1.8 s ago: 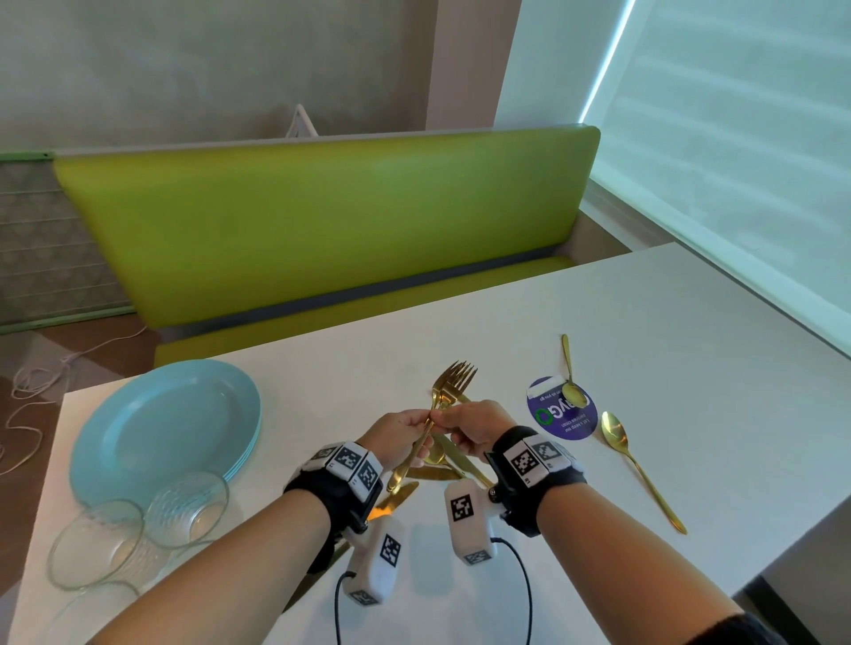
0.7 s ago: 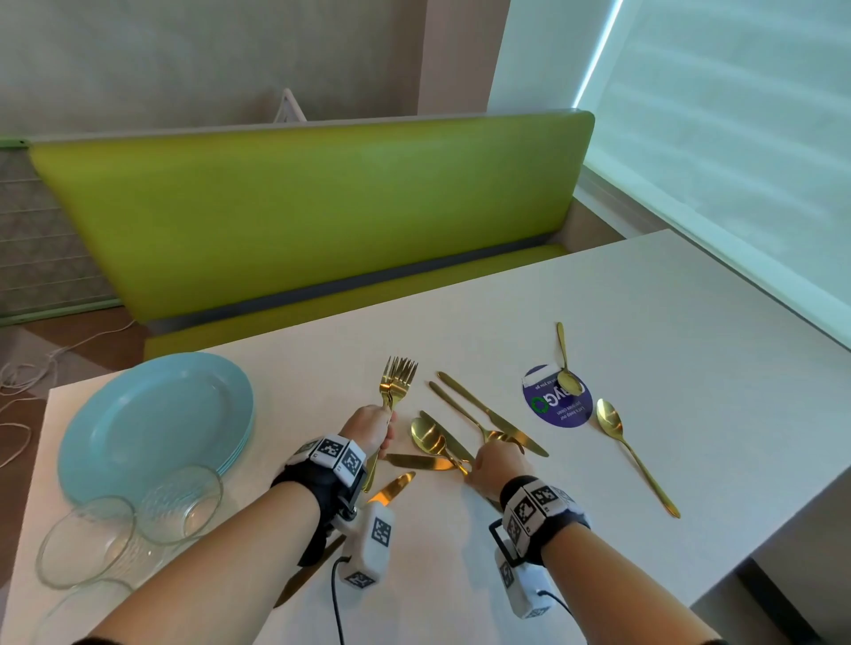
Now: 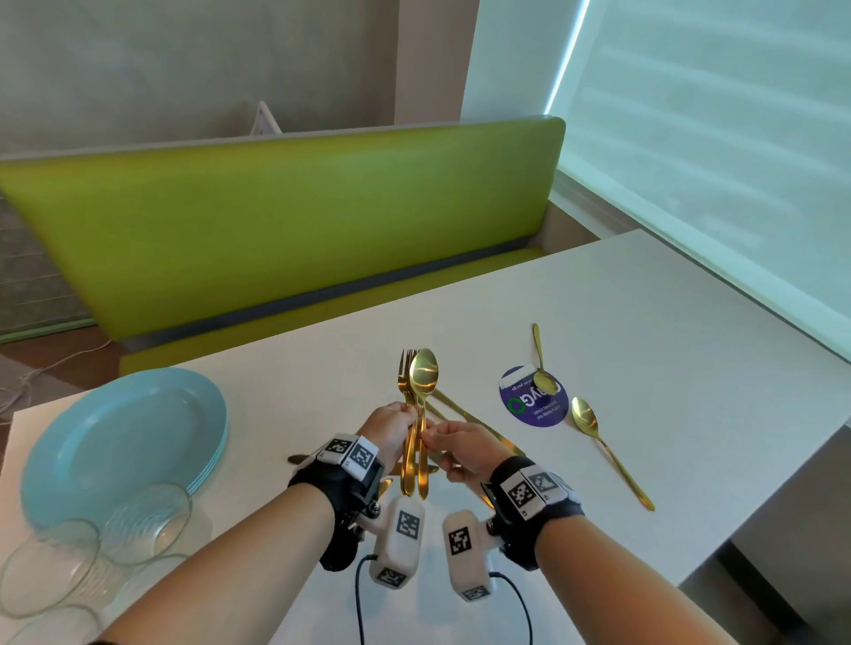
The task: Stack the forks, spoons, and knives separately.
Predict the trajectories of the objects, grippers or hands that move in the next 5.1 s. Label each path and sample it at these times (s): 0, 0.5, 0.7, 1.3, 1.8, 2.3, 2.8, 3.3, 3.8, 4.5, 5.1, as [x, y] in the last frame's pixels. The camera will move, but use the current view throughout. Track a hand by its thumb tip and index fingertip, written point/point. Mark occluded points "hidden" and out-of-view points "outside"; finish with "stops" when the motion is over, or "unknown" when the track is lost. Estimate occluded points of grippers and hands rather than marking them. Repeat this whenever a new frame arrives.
bunch of gold forks: [408, 419] [450, 422] [463, 422] [479, 407] [482, 403] [476, 397] [449, 391] [424, 389] [426, 390] [437, 389] [424, 394]
gold spoon: [423, 418] [461, 415] [479, 415] [495, 401] [498, 394] hidden hidden hidden hidden hidden hidden
gold spoon: [608, 450] [608, 450] [608, 450] [606, 443] [580, 415] [490, 392] [456, 383] [431, 379] [431, 380] hidden hidden
gold spoon: [541, 363] [541, 363] [541, 363] [541, 363] [541, 363] [541, 363] [541, 363] [540, 361] [541, 369] [449, 377] [428, 385]
left hand: [413, 411]/[429, 419] [454, 410]/[467, 421] [470, 411]/[482, 420] [487, 406]/[493, 407] [491, 403]/[496, 400] [487, 391]/[492, 391] [462, 381]/[464, 385] [434, 379]/[440, 382] [436, 382]/[441, 384] [446, 377]/[450, 380] [439, 400]/[434, 385]
right hand: [421, 433]/[429, 441] [454, 432]/[459, 440] [467, 432]/[478, 439] [616, 446]/[617, 442] [576, 421]/[576, 426] [489, 402]/[487, 407] [473, 386]/[475, 393] [544, 364]/[532, 353] [543, 362]/[540, 365] [444, 380]/[449, 384] [427, 384]/[439, 386]

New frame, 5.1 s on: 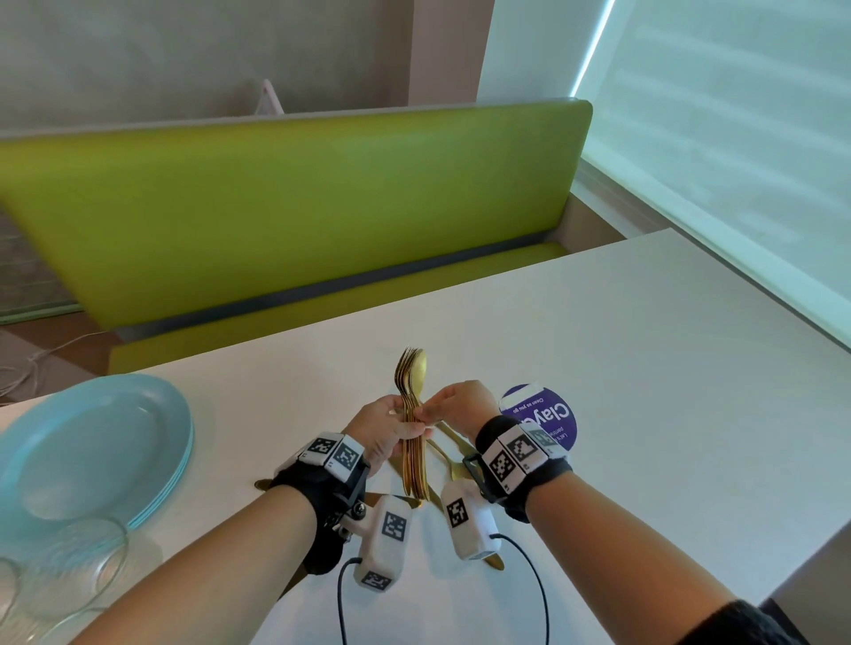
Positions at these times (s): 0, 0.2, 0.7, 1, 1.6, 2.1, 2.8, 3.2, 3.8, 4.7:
bunch of gold forks: [410, 420] [392, 419] [360, 419] [349, 416] [379, 463] [350, 551] outside outside outside hidden
gold spoon: [415, 410] [395, 409] [360, 409] hidden hidden hidden hidden hidden hidden hidden
gold spoon: [445, 459] [445, 459] [428, 441] [409, 440] [399, 427] [349, 550] hidden hidden hidden hidden
left hand: [426, 428]/[421, 410] [404, 425]/[407, 414] [370, 418]/[375, 409] [361, 419]/[364, 410] [389, 498]/[390, 478] [363, 597]/[363, 581] outside outside outside [255, 600]/[263, 594]
right hand: [414, 409]/[426, 412] [408, 402]/[419, 412] [441, 443]/[445, 440] [423, 423]/[424, 425] [418, 493]/[418, 488] [379, 584]/[379, 595] outside outside outside [455, 560]/[458, 550]

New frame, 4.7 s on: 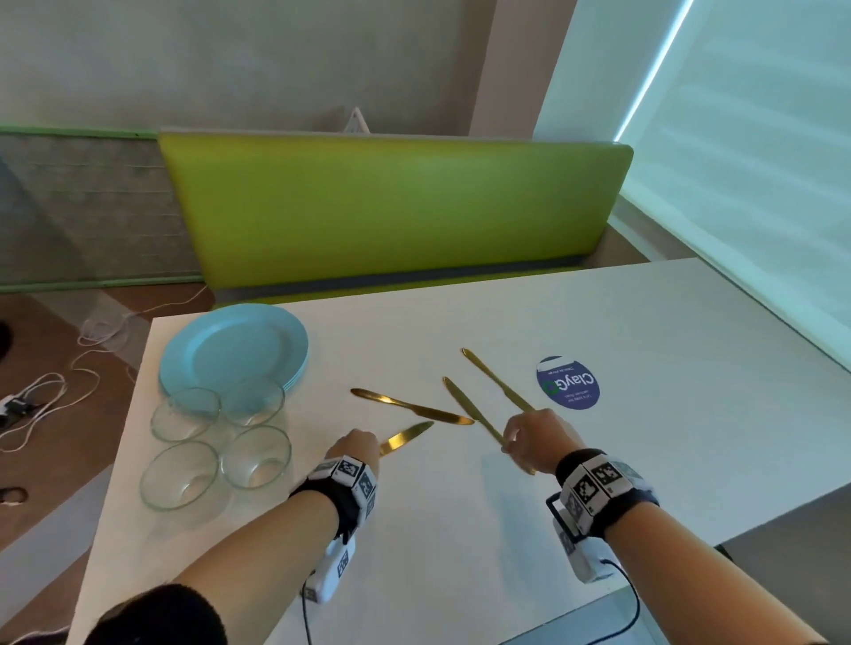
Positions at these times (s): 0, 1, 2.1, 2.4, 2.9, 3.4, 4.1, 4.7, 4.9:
gold knife: [378, 451] [398, 369] [372, 355] [409, 385] [435, 401] [423, 376] [424, 376] [439, 378] [432, 377]
gold knife: [412, 407] [420, 410] [400, 422] [409, 396] [441, 397] [425, 375] [426, 377] [440, 379] [434, 379]
gold knife: [487, 424] [487, 424] [487, 424] [487, 424] [487, 424] [487, 424] [483, 391] [445, 376] [438, 375]
left hand: [358, 454]/[358, 458] [398, 371]/[391, 377] [366, 355]/[380, 360] [400, 389]/[402, 388] [434, 404]/[443, 406] [417, 377]/[431, 383] [421, 380]/[435, 381] [445, 376]/[455, 385] [440, 377]/[449, 388]
right hand: [504, 442]/[505, 441] [447, 410]/[446, 408] [408, 409]/[406, 415] [417, 372]/[415, 380] [441, 375]/[443, 385] [497, 397]/[503, 398] [486, 406]/[485, 413] [446, 385]/[447, 390] [440, 383]/[444, 391]

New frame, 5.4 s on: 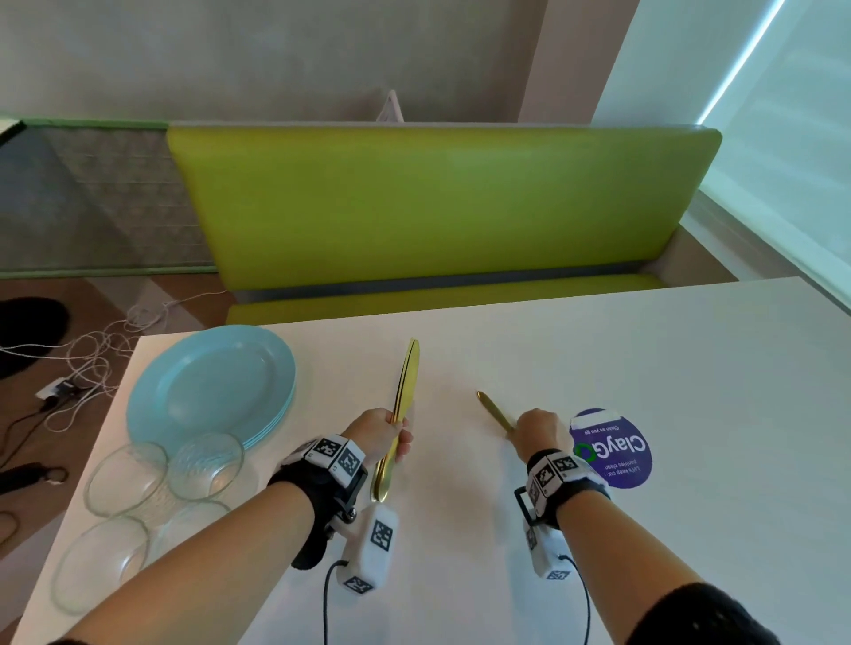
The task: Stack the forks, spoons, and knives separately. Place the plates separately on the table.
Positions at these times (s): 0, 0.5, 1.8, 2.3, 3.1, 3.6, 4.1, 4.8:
gold knife: [396, 420] [413, 421] outside outside outside outside stops
gold knife: [399, 420] [416, 421] outside outside outside hidden hidden hidden
gold knife: [400, 422] [416, 421] outside outside outside hidden hidden hidden
gold knife: [517, 436] [512, 444] outside outside outside hidden hidden hidden
left hand: [395, 422]/[406, 429] [417, 423]/[424, 430] outside outside outside outside [197, 323]/[206, 315] [159, 397]/[170, 371]
right hand: [520, 434]/[524, 436] [513, 451]/[510, 443] outside outside outside outside/[300, 642] [303, 408]/[324, 399] [266, 402]/[297, 377]

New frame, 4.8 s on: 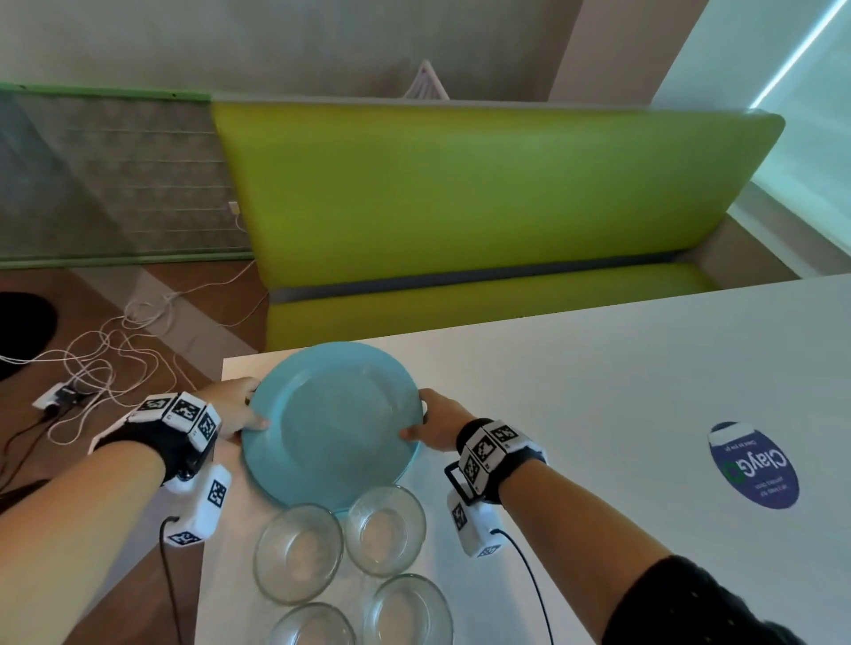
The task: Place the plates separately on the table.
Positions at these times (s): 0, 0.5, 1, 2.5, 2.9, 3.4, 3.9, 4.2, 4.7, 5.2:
light blue plate: [332, 424] [364, 337] [554, 585] outside outside outside outside stops
light blue plate: hidden hidden [538, 571] [523, 511] [522, 508] [555, 521] [617, 539] [755, 600] outside outside
light blue plate: hidden hidden hidden hidden hidden hidden hidden hidden outside [761, 443]
left hand: [261, 430]/[260, 396] [287, 323]/[281, 296] [411, 515]/[406, 520] [441, 525]/[414, 508] [439, 510]/[417, 497] [482, 503]/[457, 490] [550, 503]/[526, 494] [681, 537]/[639, 522] [842, 486]/[774, 486] [717, 403]/[672, 411]
right hand: [398, 435]/[414, 400] [447, 366]/[461, 328] outside/[740, 606] outside outside outside outside outside outside outside

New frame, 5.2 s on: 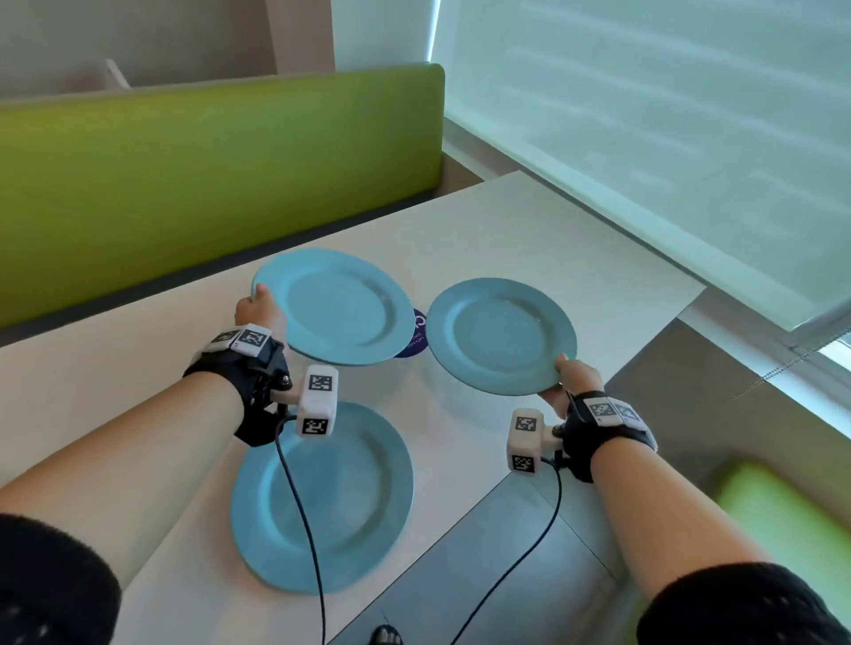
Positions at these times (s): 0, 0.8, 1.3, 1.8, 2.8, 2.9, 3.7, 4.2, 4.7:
light blue plate: [501, 335] [509, 373] stops
light blue plate: [332, 306] [338, 309] [343, 309] [348, 313] [295, 300] [228, 327] [214, 325] stops
light blue plate: [332, 310] [337, 313] [342, 313] [348, 319] [99, 294] outside [41, 310] [63, 309] [147, 289]
left hand: [258, 284]/[263, 305] [262, 291]/[263, 310] [267, 289]/[271, 312] [261, 284]/[269, 307] outside outside outside outside [31, 289]/[61, 309]
right hand: [553, 358]/[549, 361] [539, 389]/[543, 400] [536, 387]/[551, 397] [439, 308]/[438, 326] [353, 313]/[355, 318] [298, 332]/[301, 333] [258, 350]/[275, 354] [249, 345]/[272, 350] [279, 303]/[280, 313]

